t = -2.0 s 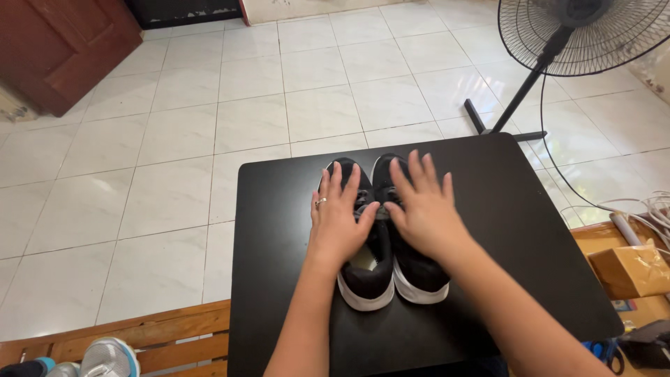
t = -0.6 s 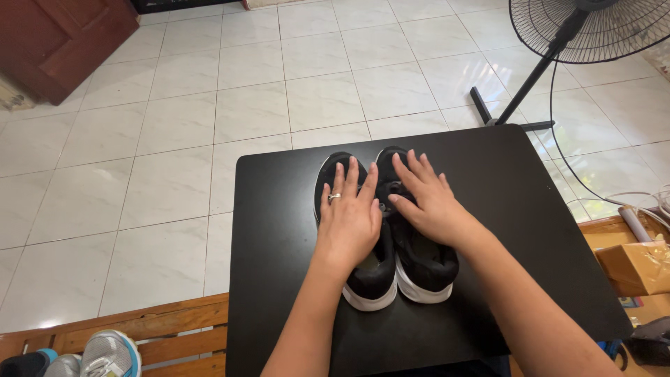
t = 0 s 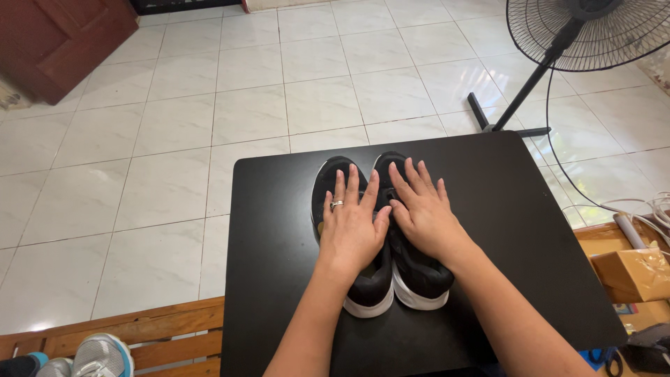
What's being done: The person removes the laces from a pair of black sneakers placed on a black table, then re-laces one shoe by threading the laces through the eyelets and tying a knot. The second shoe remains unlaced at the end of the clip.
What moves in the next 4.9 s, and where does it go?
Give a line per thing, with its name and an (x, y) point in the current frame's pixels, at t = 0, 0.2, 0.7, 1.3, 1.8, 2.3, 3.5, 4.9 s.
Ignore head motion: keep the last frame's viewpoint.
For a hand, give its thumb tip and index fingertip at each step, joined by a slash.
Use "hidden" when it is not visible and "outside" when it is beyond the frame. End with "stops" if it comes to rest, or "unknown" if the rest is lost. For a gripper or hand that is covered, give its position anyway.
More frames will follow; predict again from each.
left hand: (388, 211)/(373, 172) (387, 211)/(373, 172) (385, 217)/(370, 178) (386, 216)/(371, 181) (333, 218)/(336, 208) (363, 227)/(355, 216) (325, 213)/(330, 214) (334, 236)/(336, 181)
right hand: (393, 205)/(393, 167) (393, 205)/(392, 167) (392, 209)/(390, 172) (396, 209)/(394, 175) (439, 212)/(432, 192) (392, 225)/(396, 216) (385, 228)/(386, 215) (391, 230)/(379, 173)

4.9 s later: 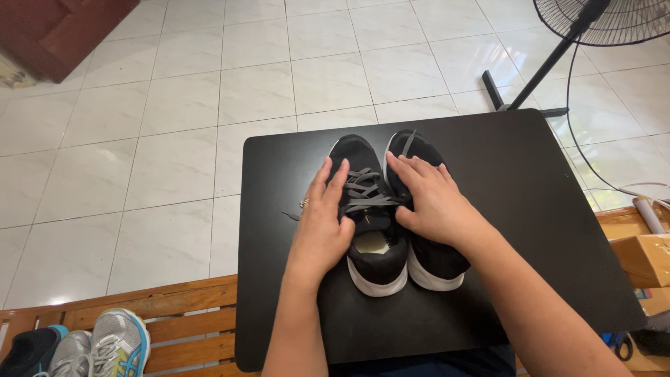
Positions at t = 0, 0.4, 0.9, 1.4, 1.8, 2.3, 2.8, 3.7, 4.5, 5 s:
black sneaker with white sole: (366, 216) (366, 214) (371, 212) (381, 215) (389, 213) stops
black sneaker with white sole: (425, 212) (425, 212) (428, 208) (483, 200) (495, 193) stops
gray shoelace: (365, 192) (385, 189) (385, 189) (385, 189) (385, 189) (395, 188) (394, 193) (395, 185) (393, 187) (401, 185)
left hand: (342, 217)/(346, 161) (346, 216)/(340, 166) (354, 210)/(343, 169) (361, 209)/(353, 169) (364, 187)/(366, 172) (368, 214)/(360, 172) (362, 221)/(362, 176) (384, 196)/(376, 190) (375, 195)/(371, 182) (405, 208)/(398, 201)
right hand: (402, 212)/(390, 153) (405, 214)/(393, 161) (458, 209)/(450, 165) (512, 193)/(503, 154) (496, 173)/(494, 135) (418, 210)/(408, 171) (426, 214)/(418, 183) (412, 199)/(412, 194) (428, 190)/(431, 181) (415, 212)/(423, 196)

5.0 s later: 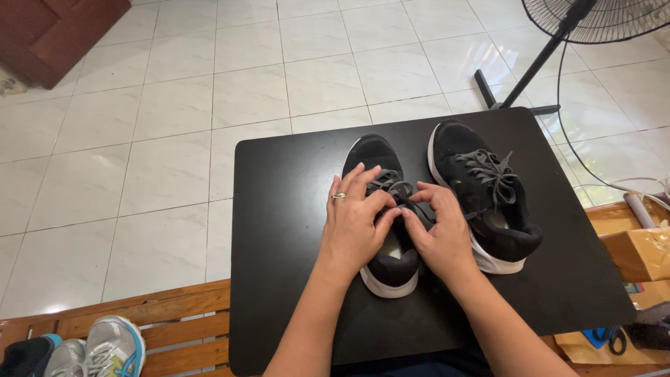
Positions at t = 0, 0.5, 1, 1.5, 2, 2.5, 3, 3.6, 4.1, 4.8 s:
black sneaker with white sole: (484, 195) (484, 195) (484, 195) (484, 195) (484, 195) (489, 194) (506, 190) (502, 195) stops
gray shoelace: (392, 188) (382, 193) (383, 190) (388, 196) (377, 197) (384, 195) (384, 195) (378, 195) (372, 193) (378, 191)
left hand: (397, 211)/(390, 204) (351, 192)/(354, 196) (375, 202)/(370, 201) (381, 217)/(375, 220) (298, 182)/(305, 179) (386, 221)/(369, 174) (361, 200)/(348, 165) (385, 222)/(371, 199) (376, 223)/(367, 179) (381, 220)/(365, 171)
right hand: (407, 215)/(415, 198) (411, 211)/(414, 199) (408, 209)/(413, 202) (420, 201)/(422, 200) (421, 205)/(425, 199) (434, 188)/(436, 165) (441, 179)/(448, 156) (385, 221)/(392, 215) (389, 209)/(396, 209) (405, 196)/(405, 187)

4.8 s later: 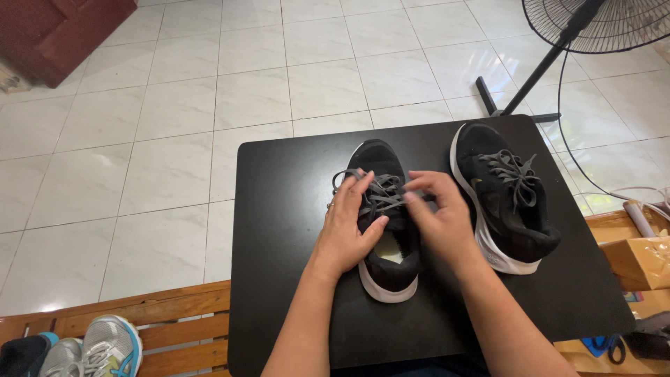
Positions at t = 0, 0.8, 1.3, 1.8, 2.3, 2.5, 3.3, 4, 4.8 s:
left hand: (383, 221)/(368, 172) (377, 221)/(361, 165) (378, 221)/(361, 165) (384, 221)/(377, 204) (377, 214)/(363, 203) (377, 215)/(366, 201) (259, 186)/(250, 177) (395, 217)/(400, 203) (380, 200)/(378, 204)
right hand: (407, 198)/(407, 189) (393, 204)/(394, 202) (434, 179)/(429, 177) (389, 221)/(390, 215) (436, 190)/(433, 196) (442, 181)/(438, 184) (404, 220)/(420, 183) (407, 219)/(416, 212) (415, 210)/(419, 216)

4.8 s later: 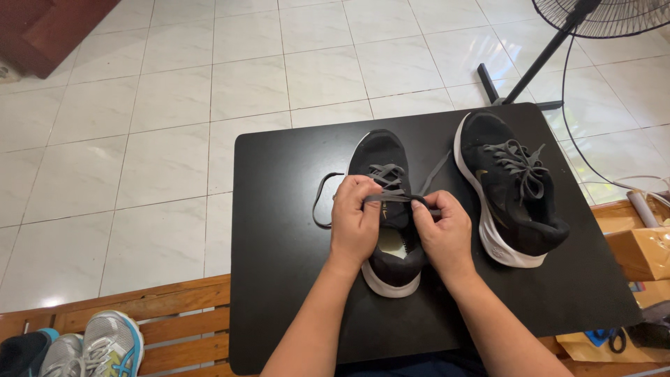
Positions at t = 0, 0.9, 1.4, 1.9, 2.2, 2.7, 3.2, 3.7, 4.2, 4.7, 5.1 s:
gray shoelace: (388, 188) (380, 185) (377, 189) (388, 185) (391, 186) (385, 189) (384, 188) (381, 177) (381, 181) (376, 187) (376, 182)
left hand: (380, 193)/(377, 196) (348, 186)/(337, 152) (323, 172)/(333, 195) (398, 207)/(390, 202) (380, 200)/(380, 206) (342, 182)/(351, 196) (354, 185)/(357, 196) (404, 206)/(395, 206) (386, 205)/(381, 208) (330, 179)/(307, 161) (381, 213)/(368, 194)
right hand: (415, 202)/(420, 209) (414, 202)/(419, 209) (415, 204)/(414, 189) (413, 204)/(412, 190) (413, 205)/(413, 191) (415, 206)/(414, 186) (416, 203)/(412, 192) (414, 204)/(412, 194) (415, 201)/(415, 196) (403, 204)/(403, 183) (386, 206)/(386, 199)

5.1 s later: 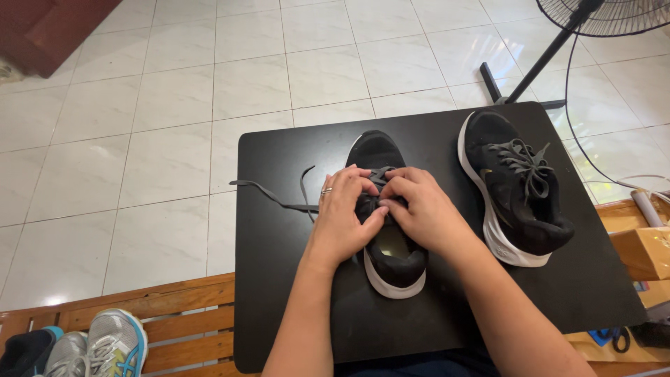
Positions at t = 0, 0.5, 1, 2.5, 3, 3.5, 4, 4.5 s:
right hand: (390, 204)/(390, 197) (425, 171)/(417, 176) (391, 203)/(396, 193) (388, 209)/(397, 208) (401, 208)/(409, 209) (389, 206)/(392, 195) (401, 194)/(404, 194) (450, 163)/(466, 132)

